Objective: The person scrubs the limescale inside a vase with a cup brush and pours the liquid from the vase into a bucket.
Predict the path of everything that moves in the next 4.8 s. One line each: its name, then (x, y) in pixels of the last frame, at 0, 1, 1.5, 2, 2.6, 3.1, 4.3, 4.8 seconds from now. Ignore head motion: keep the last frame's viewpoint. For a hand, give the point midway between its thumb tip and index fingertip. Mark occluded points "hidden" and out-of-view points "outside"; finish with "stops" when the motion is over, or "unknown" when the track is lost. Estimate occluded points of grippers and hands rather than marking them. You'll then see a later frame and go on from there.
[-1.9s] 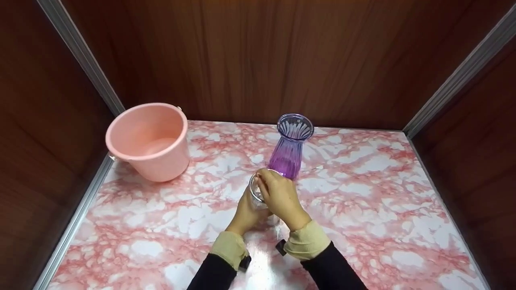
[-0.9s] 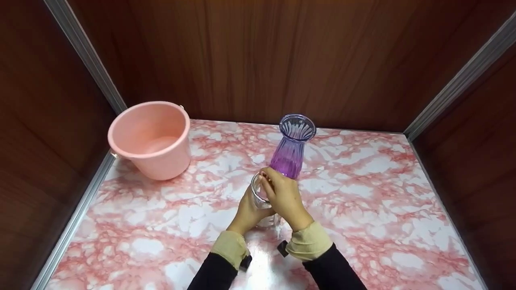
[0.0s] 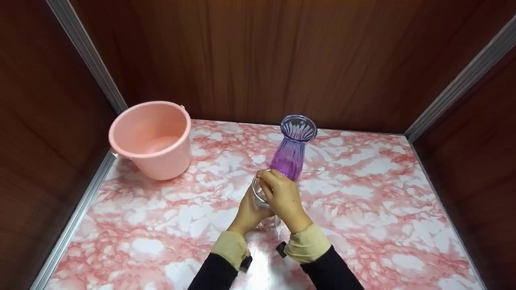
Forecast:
cup brush with pink handle and white sponge head: (264, 192) (265, 192) (265, 192) (267, 191) (273, 186) (282, 182) (304, 181) (311, 183)
right hand: (262, 175) (266, 174) (266, 173) (269, 172) (282, 166) (300, 160) (345, 166) (343, 177)

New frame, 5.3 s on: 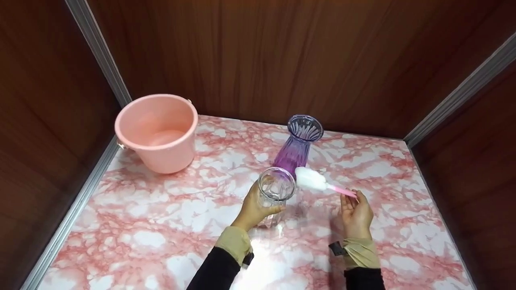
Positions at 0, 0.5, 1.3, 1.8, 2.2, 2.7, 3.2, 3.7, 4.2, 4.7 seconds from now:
cup brush with pink handle and white sponge head: (327, 185) (339, 184) (341, 183) (338, 185) (338, 187) stops
right hand: (360, 186) (373, 193) (375, 194) (372, 195) (372, 197) (368, 202) (364, 206) (363, 202) (343, 195) (309, 194)

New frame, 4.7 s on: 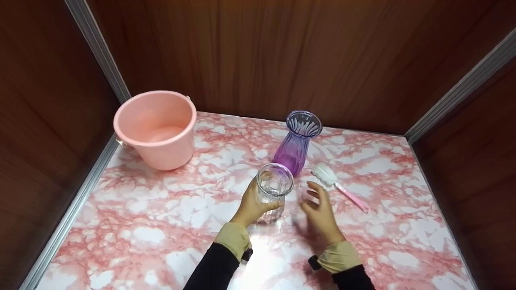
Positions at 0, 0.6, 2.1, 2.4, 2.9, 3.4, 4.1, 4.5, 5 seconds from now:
clear glass vase: (272, 195) (273, 193) (263, 192) (255, 188) (248, 180) (242, 173) (234, 160) (229, 152) (221, 145)
left hand: (279, 184) (278, 184) (271, 182) (261, 176) (251, 165) (242, 155) (230, 151) (221, 150) (212, 141)
right hand: (308, 190) (279, 198) (270, 199) (268, 196) (272, 191) (267, 187) (263, 173) (257, 167) (249, 161)

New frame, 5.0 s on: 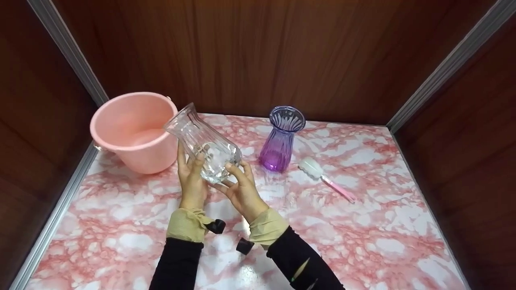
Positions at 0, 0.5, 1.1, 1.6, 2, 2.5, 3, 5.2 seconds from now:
clear glass vase: (205, 145) (195, 137) (189, 135) (186, 135) (184, 135) (183, 134) (181, 132) (167, 131)
left hand: (195, 142) (185, 138) (182, 136) (179, 138) (179, 137) (179, 138) (178, 132) (167, 134)
right hand: (234, 159) (230, 149) (227, 143) (222, 139) (221, 135) (219, 132) (215, 127) (188, 125)

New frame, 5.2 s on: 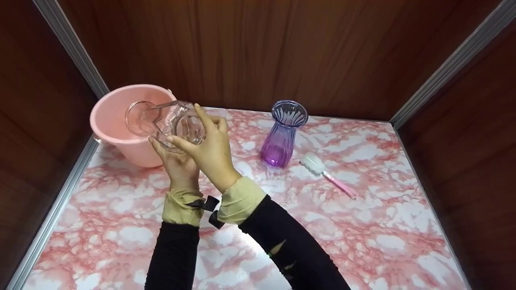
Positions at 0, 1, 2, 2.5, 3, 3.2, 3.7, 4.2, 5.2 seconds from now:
clear glass vase: (168, 124) (183, 136) (221, 158) (232, 168) (235, 170) (234, 166) (233, 159) (232, 151) (230, 138)
left hand: (167, 128) (178, 139) (221, 160) (232, 170) (235, 170) (234, 167) (231, 161) (230, 156) (228, 152)
right hand: (188, 119) (222, 142) (236, 172) (243, 178) (243, 179) (243, 176) (242, 168) (245, 161) (242, 154)

